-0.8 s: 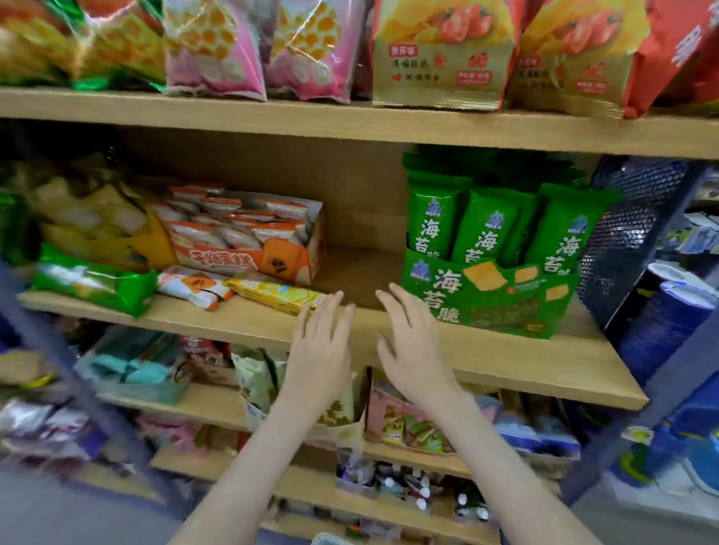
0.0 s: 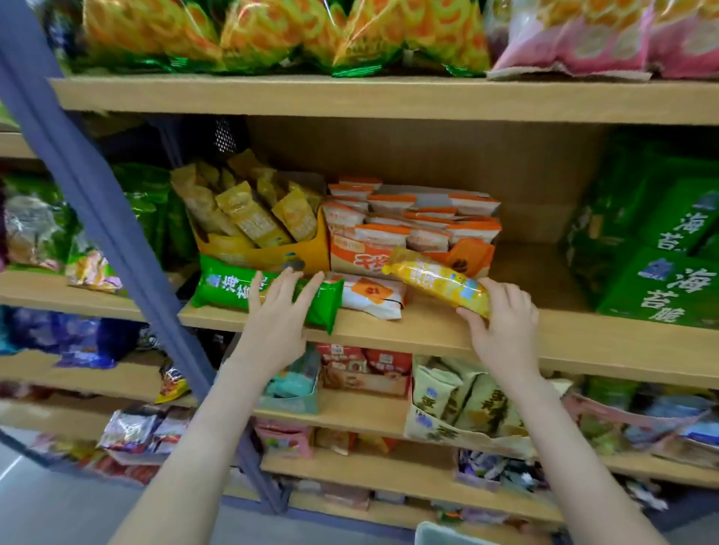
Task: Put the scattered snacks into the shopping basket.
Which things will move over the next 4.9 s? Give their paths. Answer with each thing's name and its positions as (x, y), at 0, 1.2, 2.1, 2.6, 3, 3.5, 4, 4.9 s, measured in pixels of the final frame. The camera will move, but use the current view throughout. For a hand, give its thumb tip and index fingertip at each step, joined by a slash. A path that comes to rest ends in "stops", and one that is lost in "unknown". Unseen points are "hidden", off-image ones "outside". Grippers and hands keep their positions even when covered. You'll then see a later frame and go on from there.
green seaweed snack pack: (267, 293) outside outside outside outside stops
yellow snack bar pack: (440, 283) outside outside outside outside hidden hidden hidden
white and orange cake packet: (366, 296) (366, 296) (366, 296) (366, 296) (366, 296) (366, 296) (355, 295) outside
left hand: (286, 343)/(310, 281) outside outside/(456, 537) outside outside/(492, 531) (446, 365)/(438, 343) (354, 353)/(353, 324) outside
right hand: (462, 312)/(479, 284) outside outside outside (504, 539)/(496, 522) (490, 370)/(472, 335) (371, 310)/(382, 279) outside

